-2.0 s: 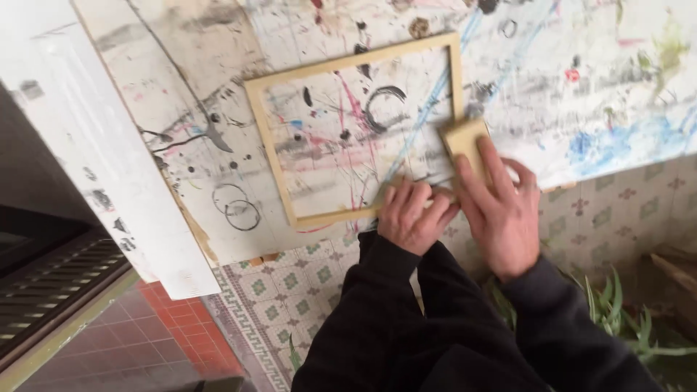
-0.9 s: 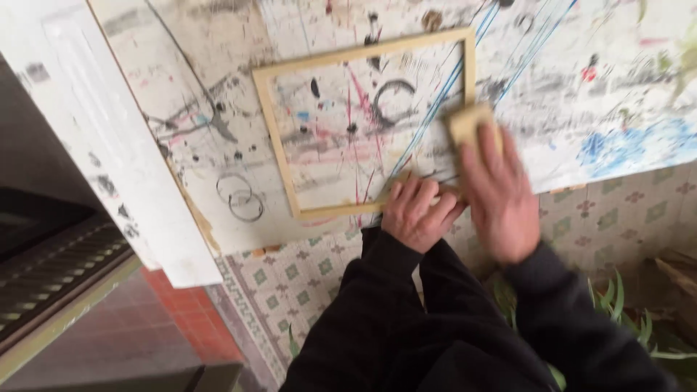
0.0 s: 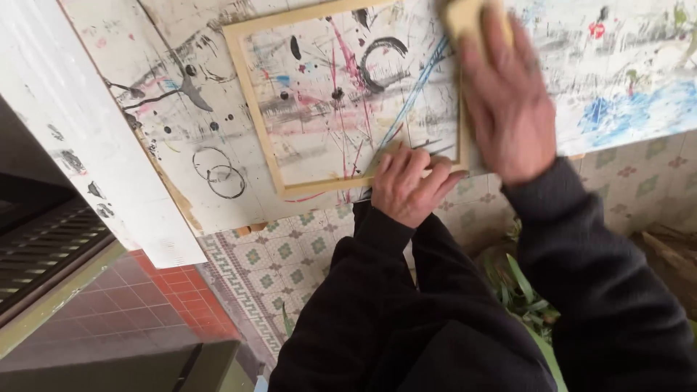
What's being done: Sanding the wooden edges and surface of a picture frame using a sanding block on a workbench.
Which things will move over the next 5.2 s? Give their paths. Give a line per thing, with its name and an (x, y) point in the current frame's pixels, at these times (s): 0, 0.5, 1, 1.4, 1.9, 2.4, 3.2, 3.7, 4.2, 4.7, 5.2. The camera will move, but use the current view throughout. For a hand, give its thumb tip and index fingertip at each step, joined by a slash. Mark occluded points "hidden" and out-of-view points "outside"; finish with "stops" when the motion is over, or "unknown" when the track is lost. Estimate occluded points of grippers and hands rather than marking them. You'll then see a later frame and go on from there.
thin wooden picture frame: (353, 93) (356, 95) (366, 93) (366, 92) (354, 88) (355, 95) (357, 88) (361, 85) (365, 90) (358, 95) (365, 55)
wooden sanding block: (484, 37) (479, 152) (491, 119) (488, 94) (479, 22) (477, 147) (486, 148) (491, 56) (497, 42) (499, 139) (640, 125)
left hand: (462, 174)/(439, 170) (460, 177)/(438, 175) (461, 176)/(441, 173) (460, 174)/(442, 170) (461, 171)/(441, 166) (460, 174)/(436, 174) (461, 169)/(441, 168) (465, 162)/(446, 158) (469, 168)/(450, 160) (468, 172)/(454, 163) (384, 29)/outside
right hand: (467, 99)/(469, 61) (471, 161)/(464, 127) (478, 143)/(469, 106) (475, 120)/(470, 81) (471, 95)/(467, 52) (478, 149)/(466, 115) (475, 159)/(470, 131) (479, 107)/(475, 60) (479, 111)/(478, 58) (484, 156)/(483, 106) (604, 140)/(642, 96)

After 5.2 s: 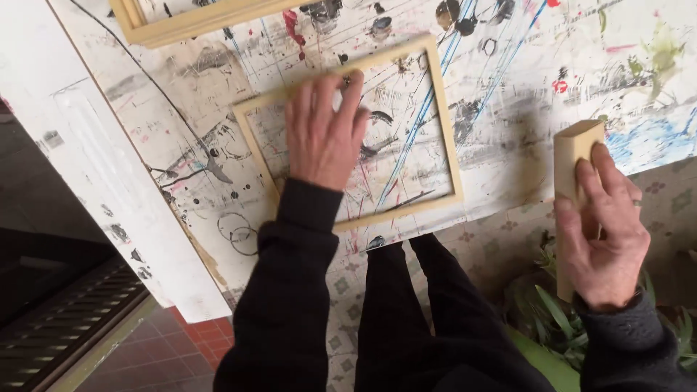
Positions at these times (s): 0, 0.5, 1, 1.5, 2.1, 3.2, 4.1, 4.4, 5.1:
thin wooden picture frame: (353, 142) (366, 134) (379, 150) (370, 141) (364, 143) (359, 141) (358, 151) stops
wooden sanding block: (578, 191) (538, 167) (491, 150) (458, 152) (450, 142) (435, 105) (448, 207) (437, 126) (428, 78)
left hand: (367, 120)/(354, 84) (301, 140)/(285, 110) (387, 65)/(403, 37) (396, 64)/(398, 25) (383, 67)/(394, 29) (379, 77)/(390, 52) (377, 78)/(386, 53) (377, 80)/(388, 53) (382, 72)/(392, 41)
right hand: (554, 201)/(572, 169) (517, 188)/(529, 152) (474, 176)/(473, 136) (443, 168)/(438, 136) (447, 180)/(437, 144) (436, 158)/(427, 124) (445, 214)/(434, 188) (433, 175)/(428, 144) (427, 137)/(424, 107)

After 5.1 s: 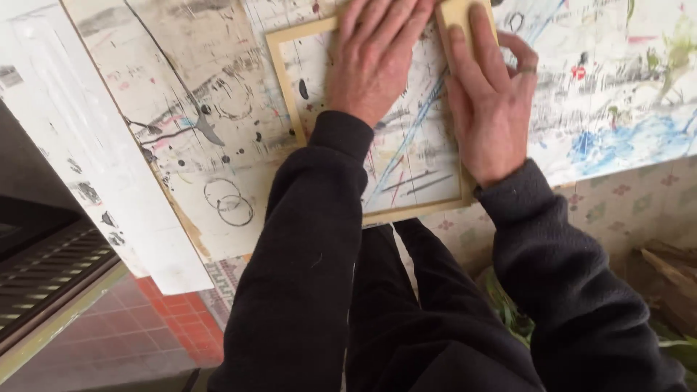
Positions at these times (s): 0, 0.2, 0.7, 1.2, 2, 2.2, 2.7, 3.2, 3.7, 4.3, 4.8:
thin wooden picture frame: (376, 114) (382, 120) (376, 111) (378, 115) (374, 113) (375, 115) (384, 116) (381, 113) (384, 127) (377, 116) (373, 103)
wooden sanding block: (470, 37) (478, 183) (475, 115) (475, 31) (471, 52) (475, 188) (609, 166) (591, 195) (518, 104) (494, 155) (488, 74)
left hand: (410, 29)/outside (403, 26)/outside (400, 26)/outside (398, 24)/outside (397, 24)/outside (394, 21)/outside (400, 24)/outside (317, 38)/(315, 8) (411, 67)/(422, 29) (406, 33)/(417, 1) (401, 33)/(414, 3)
right hand: (458, 106)/(462, 71) (466, 190)/(464, 157) (464, 140)/(461, 111) (461, 91)/(462, 54) (459, 109)/(461, 75) (465, 198)/(461, 167) (571, 179)/(605, 145) (566, 210)/(590, 178) (495, 138)/(498, 97) (474, 169)/(477, 135) (475, 121)/(475, 82)

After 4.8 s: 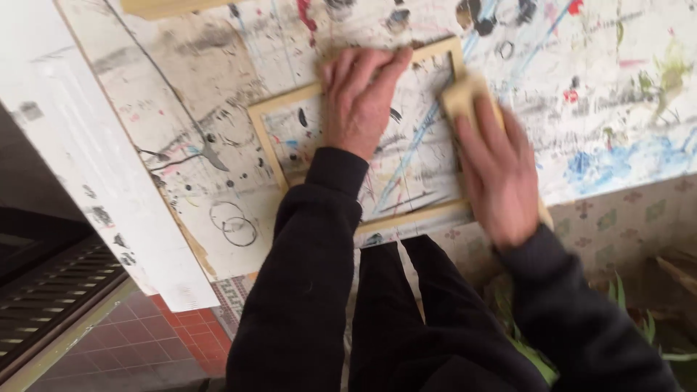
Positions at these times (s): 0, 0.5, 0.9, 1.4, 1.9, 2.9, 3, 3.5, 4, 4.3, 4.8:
thin wooden picture frame: (370, 142) (367, 143) (365, 145) (365, 153) (374, 152) (362, 149) (363, 156) (369, 150) (362, 156) (368, 149) (362, 151)
wooden sanding block: (477, 118) (471, 88) (469, 104) (478, 202) (479, 173) (464, 155) (471, 202) (477, 165) (462, 91) (479, 169) (467, 86)
right hand: (467, 160)/(465, 125) (456, 148)/(456, 111) (456, 150)/(456, 119) (466, 200)/(463, 173) (469, 187)/(465, 158) (460, 184)/(455, 157) (463, 200)/(459, 174) (462, 176)/(462, 151) (455, 145)/(455, 116) (465, 184)/(463, 159) (459, 139)/(458, 109)

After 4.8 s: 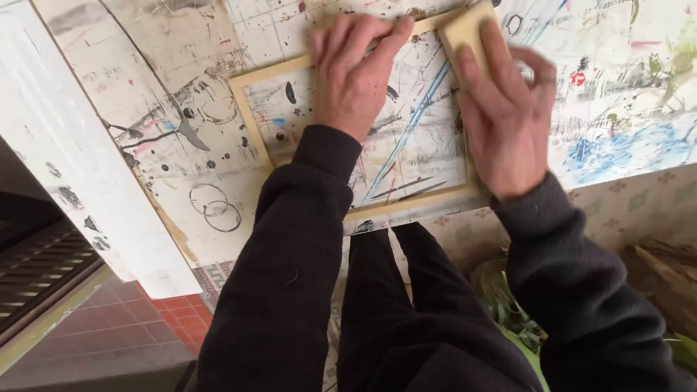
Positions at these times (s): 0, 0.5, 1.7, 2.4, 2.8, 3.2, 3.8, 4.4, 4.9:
thin wooden picture frame: (362, 122) (362, 117) (380, 118) (395, 127) (390, 101) (386, 97) (383, 107) (377, 95) (383, 92)
wooden sanding block: (480, 49) (480, 81) (610, 220) (536, 112) outside (478, 46) (485, 136) (473, 44) (480, 8)
left hand: (393, 42)/(408, 17) (394, 40)/(405, 15) (394, 48)/(399, 7) (358, 110)/(345, 59) (393, 15)/outside (405, 20)/outside (406, 18)/outside (402, 12)/outside (405, 12)/outside
right hand: (467, 111)/(470, 76) (461, 138)/(463, 105) (591, 220)/(618, 194) (512, 143)/(525, 104) (459, 41)/outside (464, 105)/(468, 63) (475, 154)/(473, 121) (471, 96)/(471, 60) (462, 71)/(463, 31)

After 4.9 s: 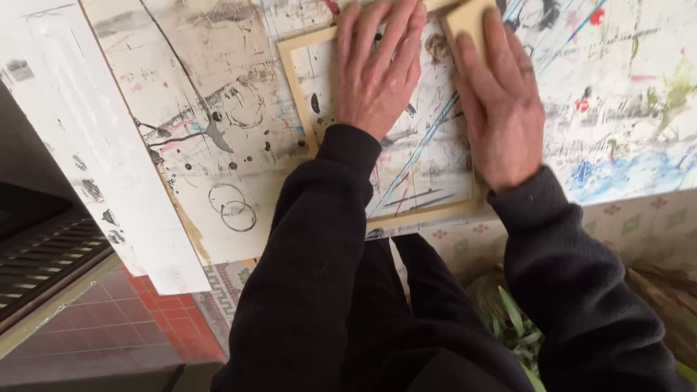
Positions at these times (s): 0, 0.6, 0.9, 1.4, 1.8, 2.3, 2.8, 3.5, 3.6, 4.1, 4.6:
wooden sanding block: (479, 44) (488, 186) (480, 108) (485, 190) (486, 184) (489, 188) (480, 139) (475, 172) (480, 182) (479, 159) (464, 83)
right hand: (462, 98)/(463, 63) (472, 193)/(474, 163) (473, 152)/(474, 115) (474, 193)/(473, 164) (476, 188)/(475, 158) (475, 192)/(471, 162) (467, 155)/(468, 126) (469, 185)/(466, 156) (469, 192)/(466, 165) (469, 174)/(468, 149) (459, 122)/(461, 94)

